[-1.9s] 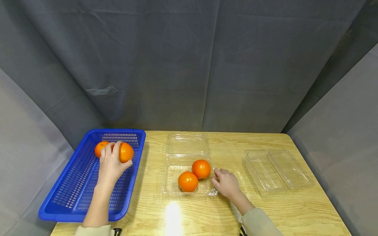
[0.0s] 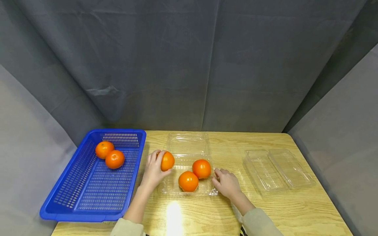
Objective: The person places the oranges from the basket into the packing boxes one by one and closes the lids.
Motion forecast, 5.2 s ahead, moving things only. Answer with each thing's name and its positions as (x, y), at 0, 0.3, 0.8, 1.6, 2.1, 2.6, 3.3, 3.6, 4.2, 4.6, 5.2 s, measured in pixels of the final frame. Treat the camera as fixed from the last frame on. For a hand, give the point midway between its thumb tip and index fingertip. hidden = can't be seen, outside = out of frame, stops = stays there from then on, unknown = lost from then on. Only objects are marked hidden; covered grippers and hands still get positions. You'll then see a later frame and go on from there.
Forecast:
orange: (166, 161) (169, 161) (174, 164) (176, 169) stops
left hand: (175, 160) (178, 161) (183, 163) (185, 167) (185, 168) (186, 168) (187, 167) (183, 156) (175, 147) stops

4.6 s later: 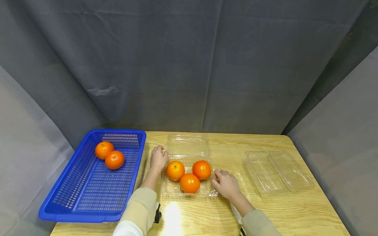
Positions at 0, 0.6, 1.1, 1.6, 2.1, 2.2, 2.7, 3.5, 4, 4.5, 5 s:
left hand: (172, 149) (172, 149) (175, 148) (175, 149) (174, 148) (174, 148) (174, 147) (174, 143) (173, 140) (173, 135) (172, 133)

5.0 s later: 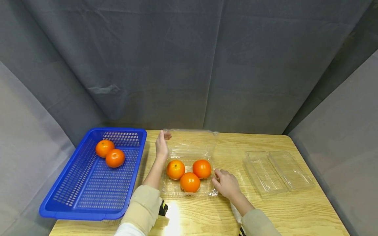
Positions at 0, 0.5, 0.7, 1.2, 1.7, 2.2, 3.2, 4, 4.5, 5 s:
clear plastic clamshell box: (190, 164) (190, 166) (190, 167) (190, 170) (190, 171) (190, 173) stops
left hand: (172, 132) (172, 135) (172, 138) (171, 142) (171, 146) (171, 150) (169, 161) (168, 173) (168, 175) (168, 176)
right hand: (220, 177) (220, 177) (219, 177) (218, 176) (223, 158) (223, 155) (221, 167) (219, 176) (219, 179) (220, 179)

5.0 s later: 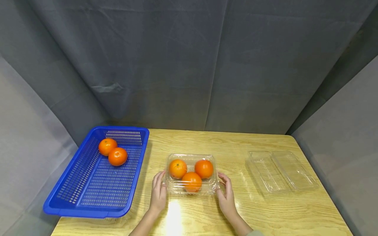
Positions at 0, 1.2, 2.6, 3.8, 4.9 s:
left hand: (171, 175) (172, 188) stops
right hand: (222, 179) (220, 191) stops

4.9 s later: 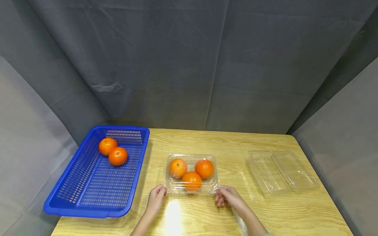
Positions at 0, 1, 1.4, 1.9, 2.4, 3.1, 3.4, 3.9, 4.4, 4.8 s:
orange: (178, 168) (178, 168) (178, 168) (178, 167) (180, 162) (182, 152) (183, 147) (183, 141) (183, 137) (183, 135)
clear plastic clamshell box: (192, 174) (191, 174) (192, 174) (192, 174) (193, 169) (194, 158) (194, 153) (195, 146) (195, 142) (194, 140)
orange: (191, 182) (191, 182) (191, 182) (192, 181) (193, 176) (194, 164) (194, 159) (195, 153) (195, 148) (194, 145)
orange: (204, 168) (204, 168) (204, 168) (205, 168) (205, 163) (206, 154) (206, 149) (206, 142) (205, 138) (205, 136)
left hand: (172, 190) (176, 180) (180, 182) (181, 182) (182, 176) (184, 163) (185, 158) (186, 151) (186, 146) (186, 144)
right hand: (221, 191) (219, 180) (215, 183) (215, 182) (215, 178) (215, 166) (215, 160) (214, 153) (214, 147) (214, 145)

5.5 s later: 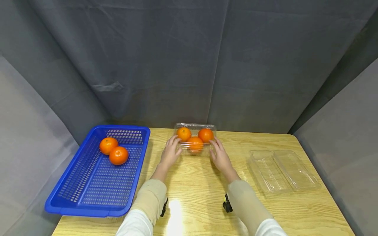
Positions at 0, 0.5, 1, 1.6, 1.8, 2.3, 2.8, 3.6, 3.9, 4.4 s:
left hand: (187, 143) (188, 143) (204, 148) (228, 157) (235, 160) (245, 162) (258, 165) (263, 173) (263, 176) (259, 180)
right hand: (215, 144) (222, 149) (240, 154) (268, 166) (277, 171) (294, 183) (295, 187) (288, 189) stops

